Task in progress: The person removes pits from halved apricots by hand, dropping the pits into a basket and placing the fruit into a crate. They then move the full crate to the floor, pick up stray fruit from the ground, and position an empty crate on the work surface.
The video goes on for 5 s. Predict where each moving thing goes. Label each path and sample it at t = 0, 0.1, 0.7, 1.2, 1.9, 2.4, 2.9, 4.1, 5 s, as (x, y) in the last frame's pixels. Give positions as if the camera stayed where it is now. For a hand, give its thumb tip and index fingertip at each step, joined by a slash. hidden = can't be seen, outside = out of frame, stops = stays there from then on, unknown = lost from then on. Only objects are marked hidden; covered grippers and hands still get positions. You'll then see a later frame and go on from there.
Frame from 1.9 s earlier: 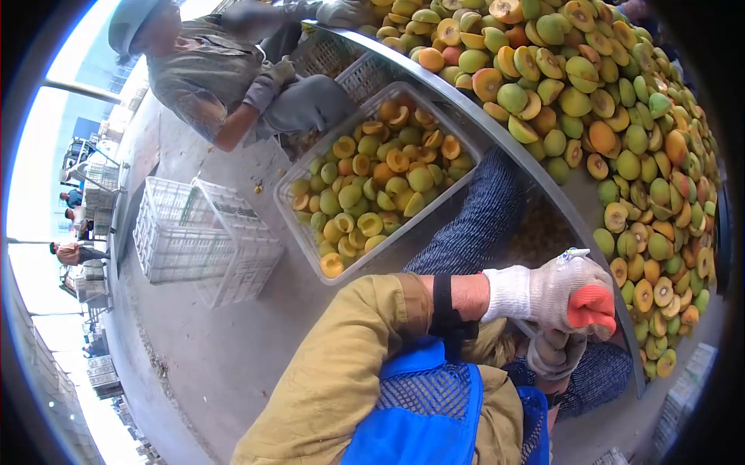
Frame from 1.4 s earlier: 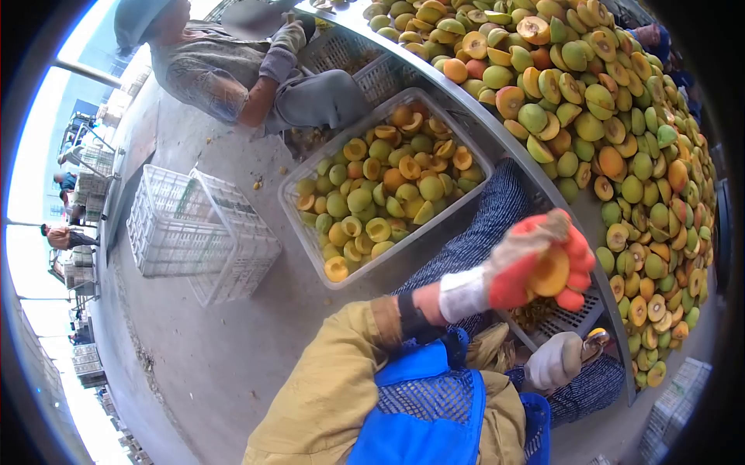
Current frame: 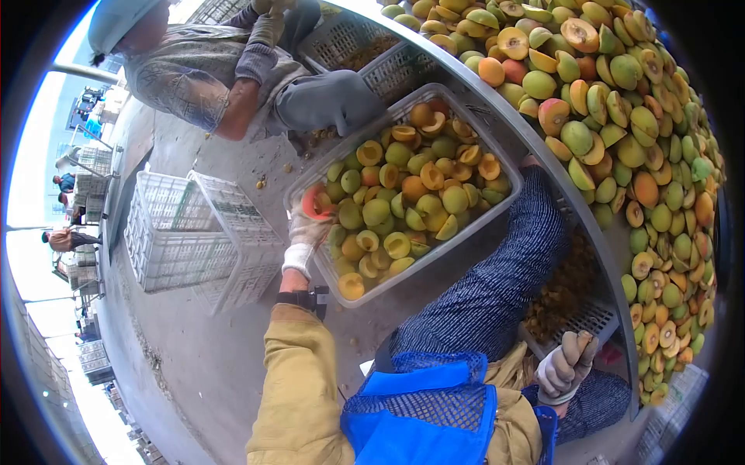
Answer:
metal pitting tool: (579, 344) (578, 342) (672, 332) (677, 318) (664, 328) (638, 338) (607, 330) (596, 332) (588, 338)
apricot half: (651, 337) (651, 337) (651, 337) (651, 337) (650, 331) (625, 335) (617, 326) (616, 332) (613, 344)
left hand: (331, 206)/(320, 187) (329, 198)/(321, 178) (328, 181)/(325, 157) (621, 275)/(629, 243) (643, 341)/(649, 318) (634, 322)/(644, 310) (630, 306)/(634, 297) (630, 331)/(621, 313) (631, 333)/(633, 320)
right hand: (594, 336)/(577, 358) (595, 336)/(575, 359) (666, 330)/(668, 329) (670, 318)/(675, 321) (653, 334)/(660, 332) (632, 339)/(631, 323) (603, 337)/(603, 331) (593, 336)/(593, 335) (581, 342)/(582, 342)

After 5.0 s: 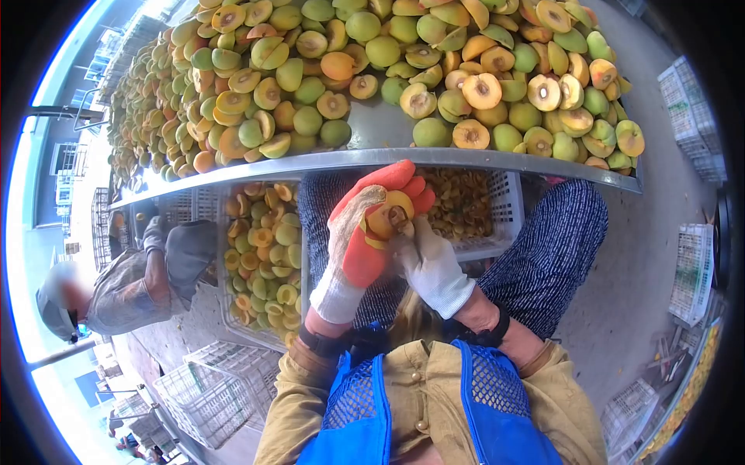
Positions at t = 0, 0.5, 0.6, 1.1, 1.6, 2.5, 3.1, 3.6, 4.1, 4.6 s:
metal pitting tool: (403, 226) (405, 224) (405, 224) (404, 229) hidden hidden hidden (442, 206) (424, 222) (427, 223)
apricot half: (390, 215) (404, 208) (404, 207) (404, 211) (413, 203) hidden hidden (307, 220) hidden hidden
left hand: (378, 189)/(396, 168) (385, 184)/(409, 181) (386, 182)/(410, 177) (386, 194)/(412, 184) (398, 179)/(417, 175) (386, 199)/(393, 190) (452, 227)/(446, 199) (257, 196)/(300, 185) (260, 204)/(260, 191) (281, 216)/(280, 210)
right hand: (392, 239)/(406, 233) (397, 231)/(402, 217) (398, 230)/(400, 221) (401, 235)/(398, 240) (414, 217)/(415, 254) (382, 216)/(398, 260) (456, 216)/(454, 246) (460, 202)/(461, 237) (432, 204)/(427, 229) (436, 206)/(422, 226)

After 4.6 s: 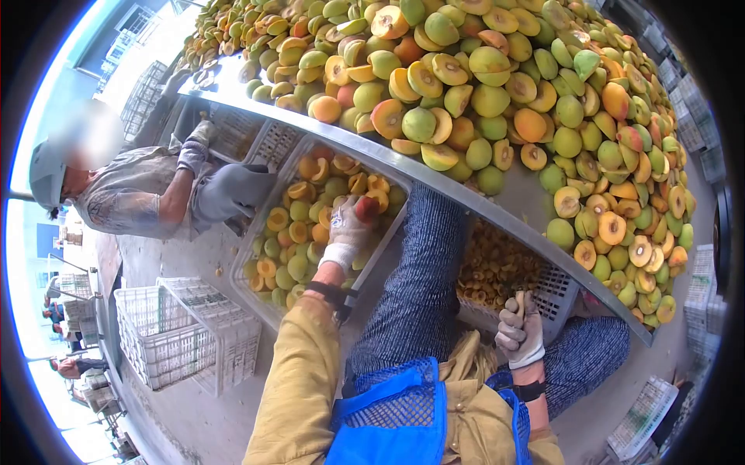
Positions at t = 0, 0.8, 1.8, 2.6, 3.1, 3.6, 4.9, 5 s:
metal pitting tool: (519, 303) (514, 306) (505, 305) (505, 304) (508, 305) (504, 302) stops
left hand: (369, 212)/(371, 205) (283, 268)/(285, 252) (319, 289)/(320, 277) (289, 313)/(281, 303) (306, 256)/(301, 243) (336, 287)/(336, 283) (335, 214)/(334, 201) (339, 219)/(338, 205)
right hand: (530, 292)/(517, 306) (523, 292)/(508, 306) (513, 289)/(500, 306) (513, 289)/(501, 306) (517, 290)/(503, 305) (514, 286)/(500, 303) stops

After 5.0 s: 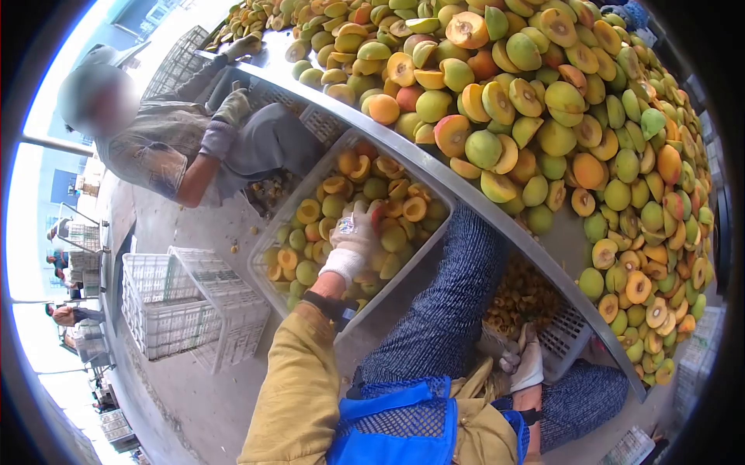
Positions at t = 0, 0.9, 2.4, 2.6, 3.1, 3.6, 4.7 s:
metal pitting tool: (523, 336) (533, 335) (614, 339) (622, 342) (567, 346) (550, 346) (572, 380)
apricot half: (638, 286) (638, 286) (567, 324) (560, 322) (549, 316) (545, 323) (539, 315)
left hand: (376, 225)/(377, 211) (396, 177)/(386, 157) (624, 358)/(622, 326) (611, 358)/(616, 334) (593, 334)/(599, 317) (596, 334)/(593, 333) (584, 293)/(586, 323)
right hand: (534, 322)/(520, 338) (540, 325)/(520, 339) (594, 362)/(605, 339) (605, 357)/(609, 346) (563, 355)/(559, 356) (548, 354)/(543, 350) (589, 379)/(559, 406)

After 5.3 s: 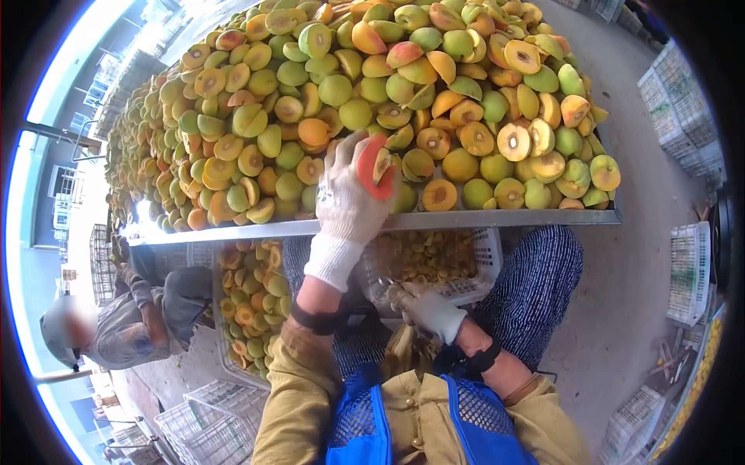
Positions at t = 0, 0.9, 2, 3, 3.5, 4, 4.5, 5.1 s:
metal pitting tool: (396, 291) (443, 238) (387, 267) (382, 277) (389, 274) (388, 276) (396, 271) (403, 275)
apricot half: (382, 166) (380, 193) (375, 256) (375, 266) (381, 265) (380, 266) (382, 257) (336, 270)
left hand: (386, 167)/(381, 139) (372, 190)/(378, 170) (365, 248)/(378, 227) (366, 245)/(388, 246) (373, 245)/(394, 243) (376, 248)/(395, 247) (377, 236)/(400, 232) (395, 264)/(409, 260)
right hand: (390, 292)/(394, 304) (444, 234)/(426, 253) (384, 277)/(388, 274) (380, 285)/(385, 283) (384, 283)/(391, 266) (382, 283)/(382, 275) (399, 269)/(387, 298) (406, 277)/(411, 318)

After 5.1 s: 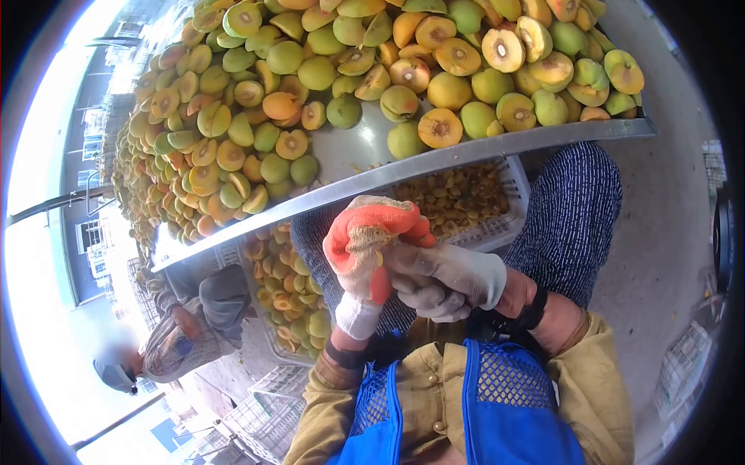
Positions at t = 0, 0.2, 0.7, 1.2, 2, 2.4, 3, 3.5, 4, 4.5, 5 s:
metal pitting tool: (399, 238) (402, 239) (409, 243) (418, 220) (380, 219) (385, 220) (389, 214) (391, 236) (385, 243) (393, 239) (397, 235)
apricot half: (327, 251) (310, 262) (274, 285) hidden hidden hidden hidden hidden hidden hidden hidden
green apricot half: (343, 110) (343, 110) (343, 110) (349, 105) (359, 207) (368, 212) (373, 212) (359, 229) (377, 234) (387, 228) (391, 226)
left hand: (376, 231)/(400, 220) (381, 219)/(402, 213) (246, 268)/(269, 253) (355, 113)/(335, 87) (313, 225)/(339, 174) (344, 221)/(357, 182) (362, 217)/(364, 179) (341, 223)/(335, 209) (350, 219)/(366, 204) (364, 213)/(383, 202) (367, 206)/(391, 198)
right hand: (397, 242)/(416, 288) (393, 240)/(417, 282) (430, 224)/(429, 274) (435, 193)/(416, 246) (377, 234)/(380, 240) (379, 232)/(383, 233) (395, 216)/(385, 238) (388, 250)/(394, 256) (383, 254)/(394, 253) (391, 250)/(395, 243) (396, 243)/(398, 230)

